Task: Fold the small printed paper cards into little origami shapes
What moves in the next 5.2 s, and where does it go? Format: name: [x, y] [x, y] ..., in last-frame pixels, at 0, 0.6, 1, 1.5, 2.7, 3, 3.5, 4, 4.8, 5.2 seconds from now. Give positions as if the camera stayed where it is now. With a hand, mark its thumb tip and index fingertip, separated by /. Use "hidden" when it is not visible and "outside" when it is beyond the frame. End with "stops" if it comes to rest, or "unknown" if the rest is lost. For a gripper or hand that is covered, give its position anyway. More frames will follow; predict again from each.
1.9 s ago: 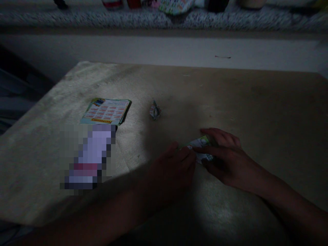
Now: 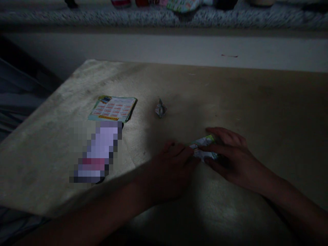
small green and white folded paper card: [203, 148] [201, 148] [204, 147] [204, 152] [214, 160] [211, 162] [206, 159] [201, 152] [203, 148] [203, 148]
left hand: [191, 171]/[199, 162] [176, 157]/[180, 154] [198, 156]/[195, 139] [197, 156]/[199, 132] [202, 151]/[203, 153] [199, 153]/[199, 156] [195, 159]/[196, 159] [196, 161]/[196, 157] [195, 155]/[191, 154] [195, 155]/[189, 156]
right hand: [210, 158]/[201, 149] [209, 159]/[200, 149] [208, 158]/[205, 138] [211, 157]/[213, 136] [223, 155]/[216, 155] [221, 158]/[214, 158] [221, 163]/[210, 162] [217, 163]/[214, 162] [213, 154]/[216, 157] [211, 153]/[216, 157]

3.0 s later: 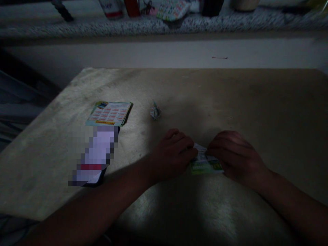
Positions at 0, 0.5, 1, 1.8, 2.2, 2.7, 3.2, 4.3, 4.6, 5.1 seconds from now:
small green and white folded paper card: [205, 161] [201, 158] [196, 152] [198, 148] [198, 148] [199, 148] [199, 148] [200, 148] [199, 148] [197, 148]
left hand: [193, 152]/[193, 155] [190, 159]/[192, 159] [190, 160]/[191, 156] [190, 155]/[186, 154] [190, 155]/[185, 156] [189, 154]/[194, 143] [190, 156]/[195, 147] [204, 156]/[197, 144] [199, 156]/[192, 144] [187, 156]/[184, 139]
right hand: [214, 156]/[207, 157] [215, 161]/[204, 160] [211, 161]/[209, 160] [207, 152]/[211, 156] [206, 152]/[210, 156] [207, 152]/[215, 155] [210, 152]/[219, 155] stops

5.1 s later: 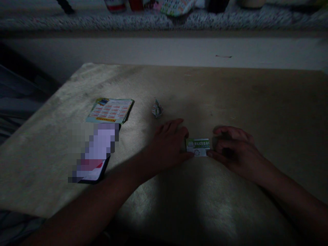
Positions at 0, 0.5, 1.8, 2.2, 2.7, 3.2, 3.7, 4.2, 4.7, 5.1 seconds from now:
small green and white folded paper card: [198, 148] [198, 147] [208, 163] [206, 154] [209, 148] [205, 149] [204, 153] stops
left hand: [189, 155]/[185, 138] [187, 154]/[194, 140] [205, 163]/[206, 164] [202, 156]/[204, 153] [207, 158]/[214, 151] [197, 156]/[199, 155] [197, 167]/[202, 160] [196, 166]/[203, 161] [198, 165]/[201, 162] [200, 163]/[201, 161]
right hand: [211, 153]/[220, 156] [211, 152]/[211, 144] [216, 160]/[212, 163] [217, 159]/[213, 153] [217, 146]/[216, 150] [212, 149]/[217, 155] [212, 156]/[209, 149] [214, 160]/[208, 148] stops

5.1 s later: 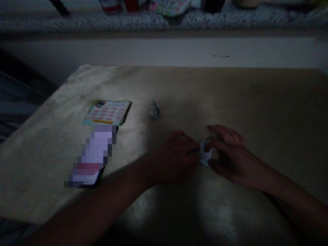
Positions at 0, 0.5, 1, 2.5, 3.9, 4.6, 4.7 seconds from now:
left hand: [198, 165]/[200, 162] [200, 162]/[200, 160] [200, 153]/[195, 154] [196, 155]/[192, 155] [196, 152]/[190, 154] [199, 168]/[202, 162] [200, 171]/[203, 164]

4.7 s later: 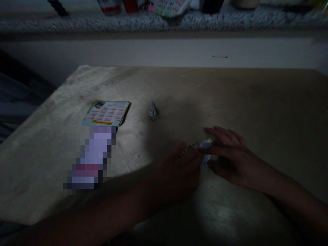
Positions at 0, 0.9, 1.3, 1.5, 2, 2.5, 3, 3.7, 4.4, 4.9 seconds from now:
small green and white folded paper card: [203, 150] [201, 151] [201, 152] [201, 151] [202, 150] [201, 151] [199, 151] [199, 152] [200, 152] [194, 145]
left hand: [200, 172]/[202, 164] [196, 181]/[205, 167] [195, 183]/[207, 168] [196, 183]/[208, 168] [197, 176]/[205, 167] [191, 170]/[198, 165] [179, 166]/[190, 159] [198, 162]/[194, 144] [197, 161]/[196, 145] [199, 153]/[197, 142]
right hand: [213, 163]/[201, 151] [214, 163]/[202, 152] [214, 161]/[201, 152] [213, 160]/[202, 152] [210, 162]/[202, 152] [210, 162]/[201, 152] [210, 162]/[202, 152] [209, 162]/[204, 139] [209, 160]/[205, 144] [207, 155]/[208, 155]

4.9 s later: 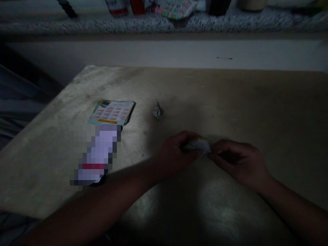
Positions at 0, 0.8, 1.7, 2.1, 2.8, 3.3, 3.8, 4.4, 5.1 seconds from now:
small green and white folded paper card: [198, 146] [196, 149] [214, 145] [211, 139] [217, 148] [214, 142] [211, 148] [222, 146] [213, 148]
left hand: [203, 153]/[201, 142] [204, 151]/[198, 152] [214, 142]/[203, 146] [205, 133]/[197, 136] [215, 147]/[213, 143] [221, 146]/[218, 146] [222, 151]/[218, 151] [213, 152]/[220, 156] [214, 140]/[208, 141]
right hand: [211, 156]/[212, 155] [212, 151]/[212, 155] [220, 154]/[224, 159] [221, 155]/[225, 160] [223, 154]/[227, 158] [226, 146]/[229, 149] [226, 148]/[226, 151] [227, 144]/[228, 148] [227, 145]/[225, 144]

